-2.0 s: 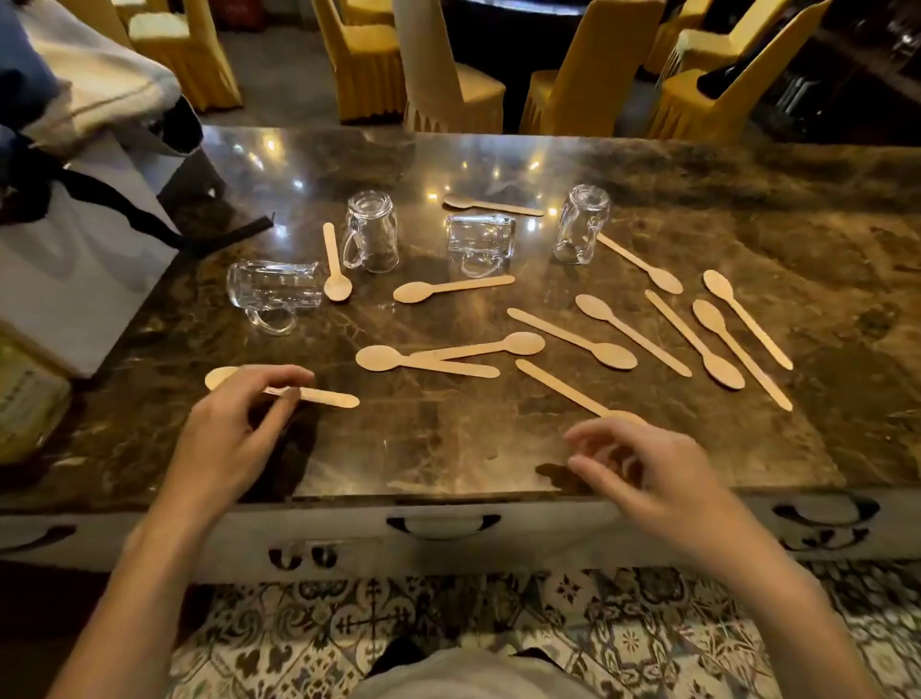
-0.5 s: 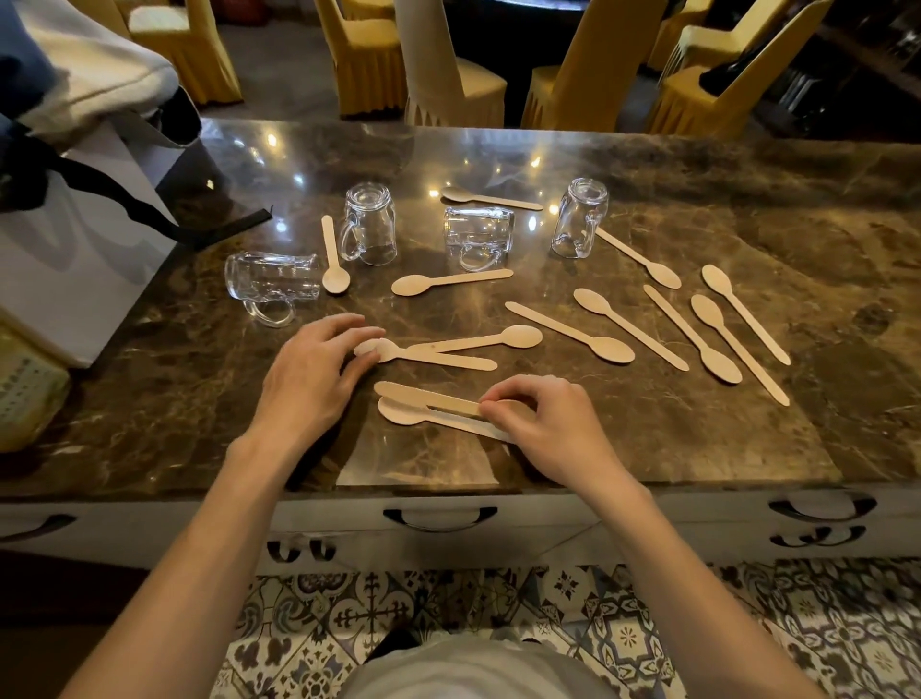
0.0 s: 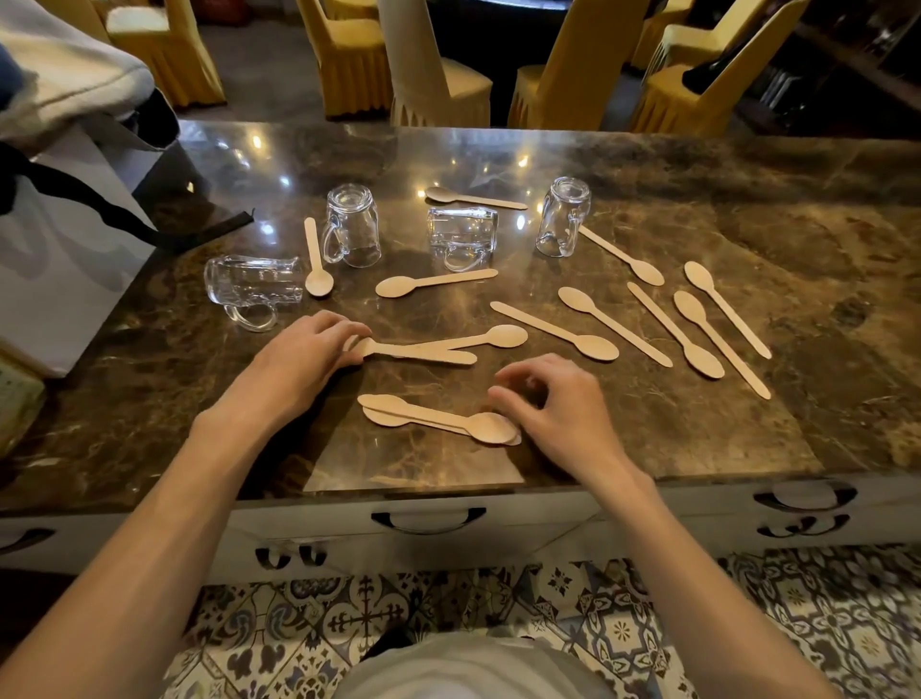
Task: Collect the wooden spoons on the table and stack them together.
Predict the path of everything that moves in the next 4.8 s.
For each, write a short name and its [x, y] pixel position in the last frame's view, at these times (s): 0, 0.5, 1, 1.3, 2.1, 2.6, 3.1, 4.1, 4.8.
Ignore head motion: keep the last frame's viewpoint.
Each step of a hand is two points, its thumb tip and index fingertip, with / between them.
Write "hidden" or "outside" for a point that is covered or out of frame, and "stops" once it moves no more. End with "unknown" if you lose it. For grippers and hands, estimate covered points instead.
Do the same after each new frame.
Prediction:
wooden spoon: [406, 352] [462, 409] [454, 412] [454, 412] [454, 412] hidden hidden hidden hidden
wooden spoon: [555, 330] [555, 330] [489, 350] [451, 403] [459, 401] [459, 401] [459, 401] hidden hidden
wooden spoon: [460, 342] [460, 342] [460, 342] [460, 342] [473, 336] [472, 394] [467, 369] stops
wooden spoon: [614, 326] [614, 326] [614, 326] [614, 326] [620, 324] [609, 333] [514, 346] [461, 400] hidden
wooden spoon: [436, 281] [436, 281] [436, 281] [436, 281] [436, 281] [436, 281] [436, 281] [444, 281] [471, 397]
left hand: [361, 353]/[368, 331] [402, 404]/[420, 372] [393, 376]/[402, 348] [396, 325]/[398, 305] [442, 343]/[448, 335] [434, 389]/[447, 384] [420, 324]/[428, 315] [428, 279]/[425, 273] [454, 386]/[463, 371]
right hand: [488, 391]/[493, 376] [581, 350]/[587, 332] [535, 375]/[530, 355] [496, 420]/[488, 398] [610, 342]/[615, 329] [637, 351]/[636, 338] [546, 389]/[542, 369] [562, 375]/[563, 360] [687, 358]/[695, 351]

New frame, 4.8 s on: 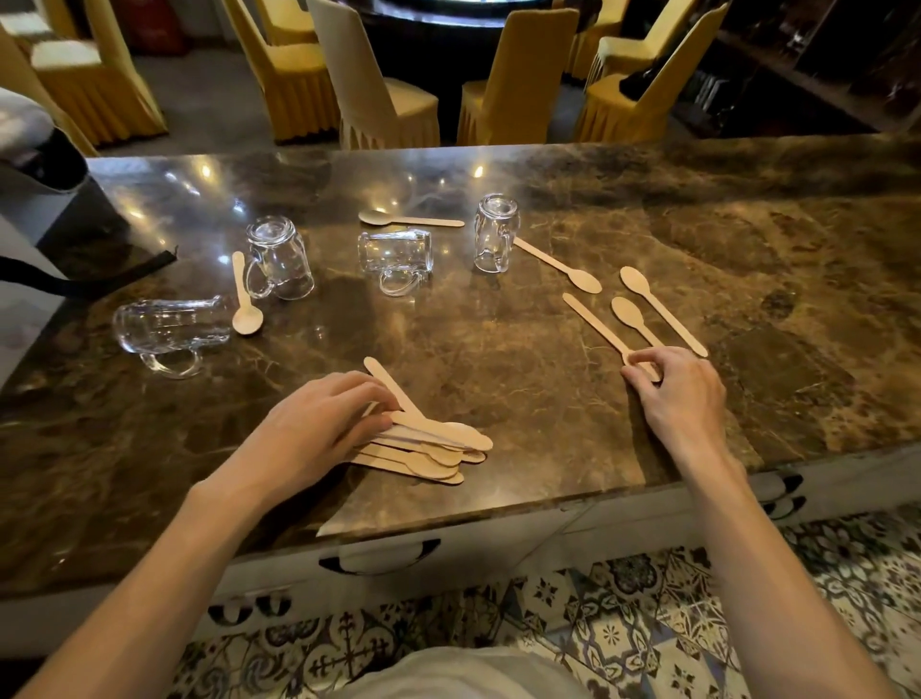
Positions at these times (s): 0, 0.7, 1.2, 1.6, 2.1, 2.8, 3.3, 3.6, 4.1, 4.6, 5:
wooden spoon: [613, 340] [424, 390] [389, 430] [387, 432] [387, 432] [387, 432] hidden hidden hidden hidden hidden
wooden spoon: [242, 293] [242, 293] [243, 292] [239, 291] [221, 240] [382, 361] [404, 417] stops
wooden spoon: [651, 337] [651, 337] [651, 337] [651, 337] [657, 345] [512, 310] [422, 385] [403, 401] stops
left hand: [388, 419]/[399, 401] [252, 297]/[251, 292] [246, 289]/[211, 285] [251, 291]/[215, 288] [227, 240]/[213, 249] [358, 370]/[370, 368] [383, 414]/[386, 403] [331, 415]/[342, 365] [343, 255]/[354, 242] [413, 202]/[412, 197] [415, 220]/[413, 216]
right hand: [626, 364]/[634, 355] [470, 417]/[460, 399] [437, 448]/[424, 428] [512, 383]/[512, 363] [672, 361]/[675, 356] [551, 338]/[543, 323] [467, 398]/[457, 380] [445, 409]/[434, 388] [472, 366]/[472, 349] [660, 326]/[679, 320] [666, 328]/[673, 328]

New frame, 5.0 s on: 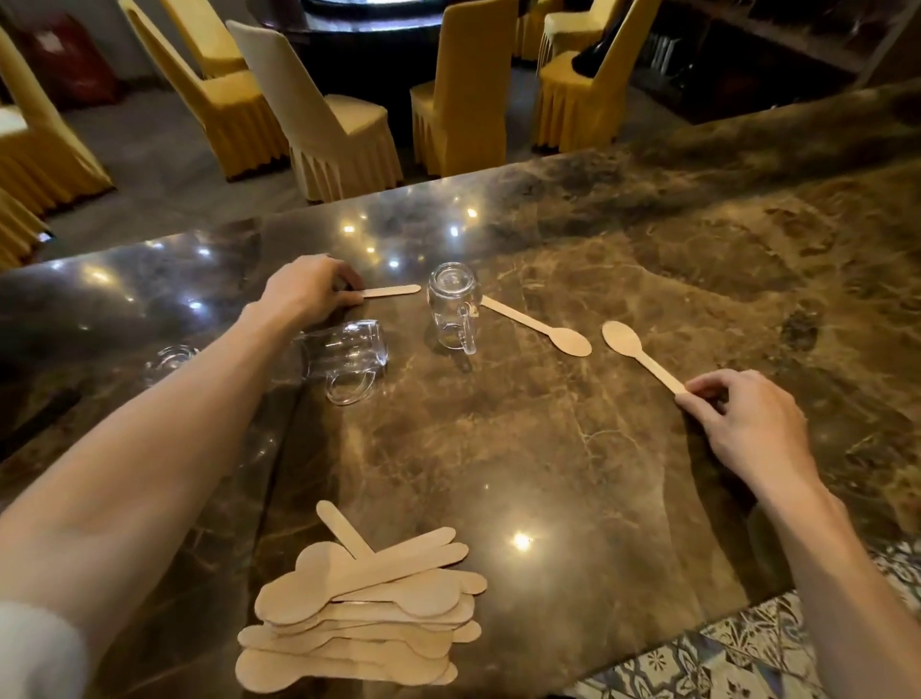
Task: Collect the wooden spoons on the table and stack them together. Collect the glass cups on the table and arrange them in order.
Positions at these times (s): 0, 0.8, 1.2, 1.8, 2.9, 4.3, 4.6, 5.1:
wooden spoon: [656, 370] [376, 532] [353, 589] [373, 585] hidden hidden hidden hidden
wooden spoon: [366, 294] [322, 329] [336, 535] [381, 514] stops
wooden spoon: [537, 326] [537, 326] [537, 326] [542, 331] [493, 365] [342, 589] stops
small glass cup with handle: [167, 418] [167, 418] [167, 418] [167, 418] [167, 418] [167, 418] [167, 418] [184, 398]
left hand: [361, 297]/[358, 289] [291, 359]/[297, 330] [285, 576]/[302, 554] [360, 583]/[373, 560] [219, 542]/[212, 509] [133, 473]/[128, 447] [128, 441]/[113, 422] [173, 423]/[171, 410]
right hand: [676, 392]/[684, 389] [422, 525]/[416, 518] [384, 559]/[383, 545] [549, 378]/[555, 359] [506, 426]/[509, 391] [453, 382]/[456, 379] [451, 359]/[459, 355] [441, 337]/[446, 336]

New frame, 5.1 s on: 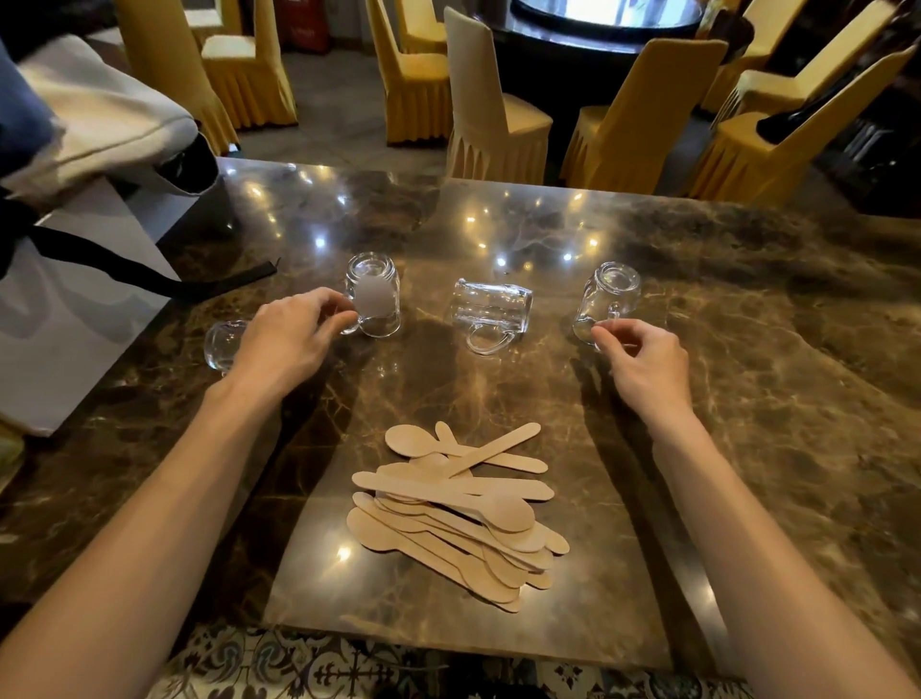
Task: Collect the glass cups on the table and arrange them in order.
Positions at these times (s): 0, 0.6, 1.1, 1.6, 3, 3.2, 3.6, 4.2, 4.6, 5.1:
small glass cup with handle: [374, 295] [424, 289] [642, 335] [682, 341] stops
small glass cup with handle: [607, 301] [636, 326] [735, 354] [749, 356] stops
small glass cup with handle: [492, 308] [492, 308] [492, 308] [492, 308] [492, 308] [492, 308] [493, 309] [492, 311] [507, 303] [598, 329]
small glass cup with handle: [230, 344] [230, 344] [230, 344] [230, 344] [230, 344] [230, 344] [230, 344] [261, 353] [259, 353] [275, 339]
left hand: [356, 313]/[352, 303] [436, 323]/[436, 317] [653, 363]/[641, 364] [691, 371]/[685, 365] [432, 368]/[436, 347] [268, 401]/[266, 392] [235, 379]/[207, 394] [233, 365]/[222, 378] [226, 360]/[228, 377] [230, 349]/[241, 344]
right hand: [592, 325]/[592, 327] [627, 360]/[624, 361] [719, 382]/[712, 393] [734, 385]/[725, 397] [515, 356]/[516, 338] [483, 342]/[489, 336] [490, 322]/[505, 360] [505, 328]/[502, 338] [534, 313]/[520, 323] [583, 365]/[595, 356]

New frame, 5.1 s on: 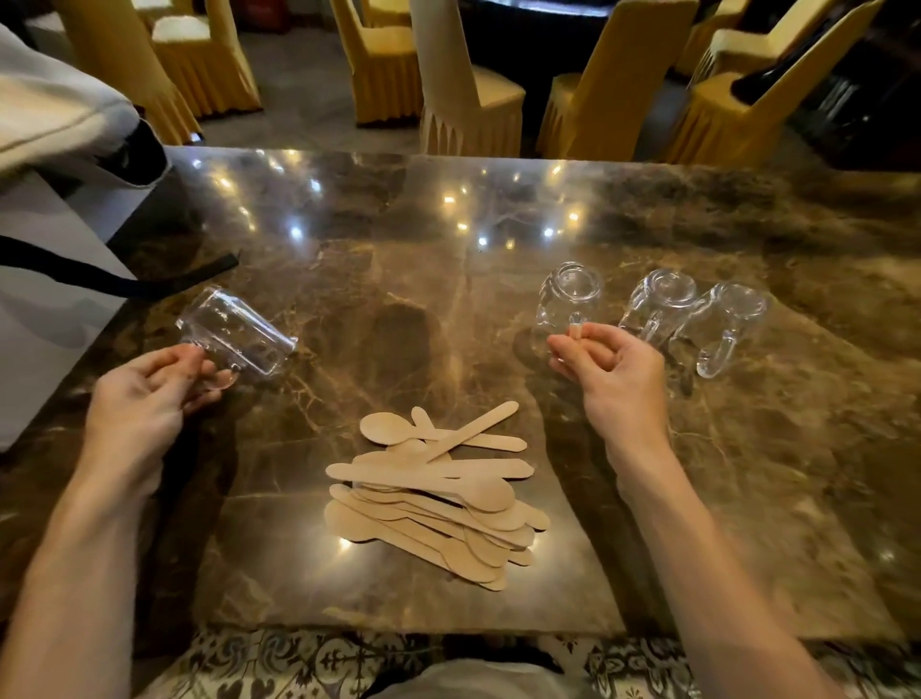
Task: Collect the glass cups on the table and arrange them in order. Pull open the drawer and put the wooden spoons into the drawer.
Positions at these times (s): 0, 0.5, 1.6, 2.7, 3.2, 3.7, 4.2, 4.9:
small glass cup with handle: [568, 301] [604, 305] [600, 295] [600, 297] [594, 307] stops
small glass cup with handle: [237, 333] [416, 270] [533, 291] [542, 294] stops
white drawer with black handle: hidden hidden hidden hidden [395, 642] [395, 642] [395, 642] outside
left hand: [189, 346]/[201, 341] [414, 289]/[411, 275] [538, 305]/[525, 291] [550, 304]/[535, 299] [304, 380]/[309, 362] [297, 428]/[287, 395] [292, 438]/[286, 397] [291, 441]/[287, 398]
right hand: [555, 338]/[566, 329] [585, 333]/[595, 330] [584, 321]/[589, 322] [585, 324]/[598, 318] [579, 402]/[584, 394] [541, 617]/[500, 631] [470, 647]/[438, 636] outside/[421, 671]

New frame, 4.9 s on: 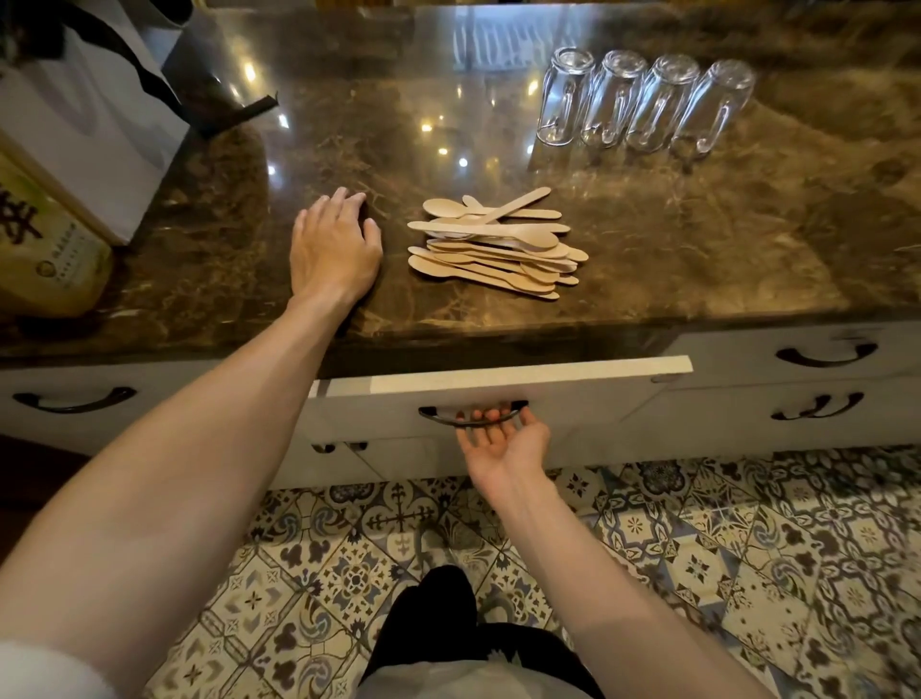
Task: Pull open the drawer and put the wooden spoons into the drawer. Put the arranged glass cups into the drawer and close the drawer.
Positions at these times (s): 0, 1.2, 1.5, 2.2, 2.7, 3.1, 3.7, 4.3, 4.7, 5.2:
white drawer with black handle: [473, 409] [470, 600] stops
stack of wooden spoons: [495, 246] [495, 246] [495, 246] [489, 246] [474, 252] [477, 258] [541, 520] [546, 514] [551, 512] [571, 497]
right hand: [512, 407]/[490, 397] [495, 660]/[473, 657] [472, 476]/[478, 382] [467, 277]/[482, 219] [470, 275]/[468, 240] [476, 293]/[467, 261] [556, 532]/[525, 506] [584, 521]/[566, 483] [579, 532]/[581, 489] [628, 198]/[622, 210]

